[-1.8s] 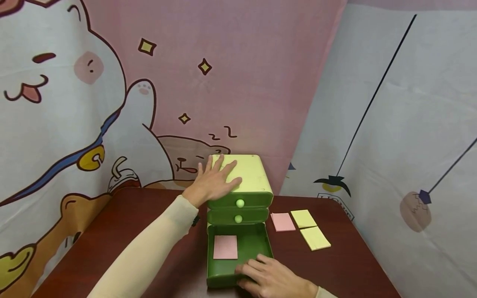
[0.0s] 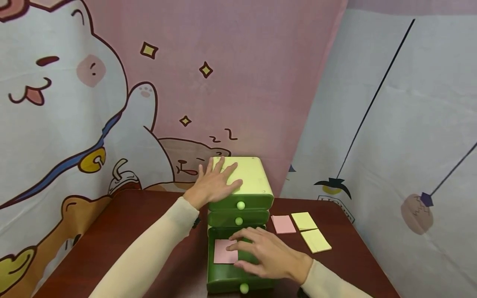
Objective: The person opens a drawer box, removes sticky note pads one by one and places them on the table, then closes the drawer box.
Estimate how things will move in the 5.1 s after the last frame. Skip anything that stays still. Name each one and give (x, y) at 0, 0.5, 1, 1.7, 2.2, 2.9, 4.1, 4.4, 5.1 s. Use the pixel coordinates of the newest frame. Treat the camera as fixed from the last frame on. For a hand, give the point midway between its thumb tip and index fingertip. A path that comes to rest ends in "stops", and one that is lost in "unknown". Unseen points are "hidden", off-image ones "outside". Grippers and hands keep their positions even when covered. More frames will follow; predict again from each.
right hand: (236, 260) (233, 254) (227, 253) (226, 258) (228, 261) (232, 266) (229, 264) stops

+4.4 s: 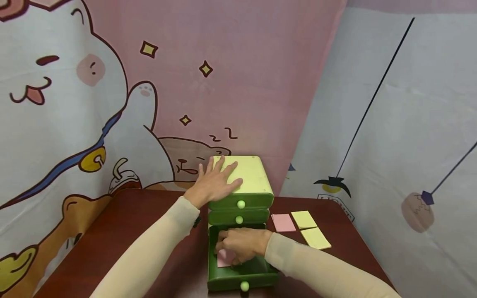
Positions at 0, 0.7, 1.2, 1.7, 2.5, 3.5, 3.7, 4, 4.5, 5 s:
pink sticky note pad: (225, 257) (225, 257) (226, 260) (227, 256) (228, 253) (230, 249) (231, 247) (234, 247) (240, 244) (247, 242)
right hand: (230, 263) (228, 265) (228, 267) (229, 263) (227, 258) (233, 254) (233, 254) (236, 253) (242, 251) (248, 248)

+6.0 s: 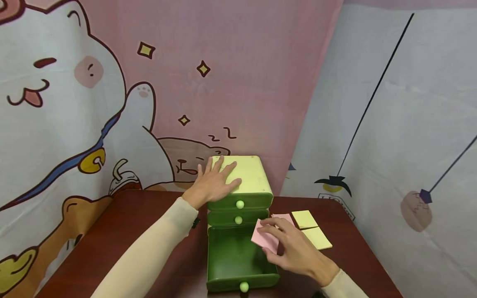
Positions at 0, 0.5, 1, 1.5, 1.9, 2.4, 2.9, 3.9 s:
pink sticky note pad: (265, 238) (274, 236) (280, 238) (284, 239) (287, 242) (289, 242) (287, 242) (293, 243)
right hand: (267, 240) (277, 240) (285, 240) (287, 239) (290, 242) (293, 246) (292, 245) (292, 240)

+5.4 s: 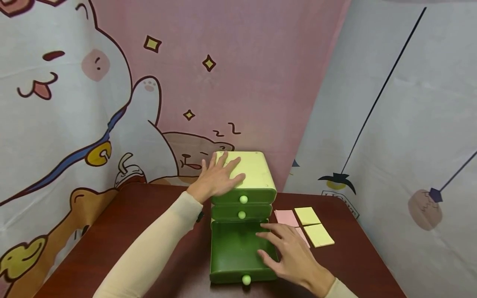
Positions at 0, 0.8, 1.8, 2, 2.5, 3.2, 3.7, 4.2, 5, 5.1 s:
green drawer with round knob: (243, 253) (243, 253) (244, 253) (244, 253) (243, 249) (243, 245) (242, 242) (240, 239) (238, 234) (237, 233)
right hand: (262, 244) (249, 272) (248, 287) (248, 286) (249, 278) (247, 267) (245, 262) (245, 257) (244, 245) (244, 244)

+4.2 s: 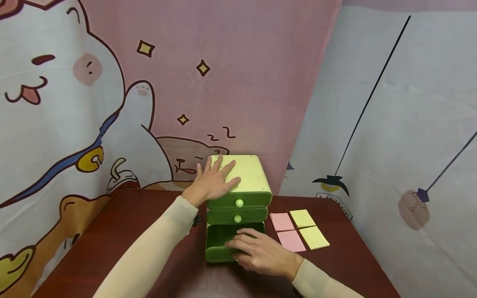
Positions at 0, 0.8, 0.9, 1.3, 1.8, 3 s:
green drawer with round knob: (236, 243) (234, 238) (233, 237) (232, 235) (231, 232) hidden
right hand: (241, 261) (240, 250) (240, 248) (240, 243) (239, 237) unknown

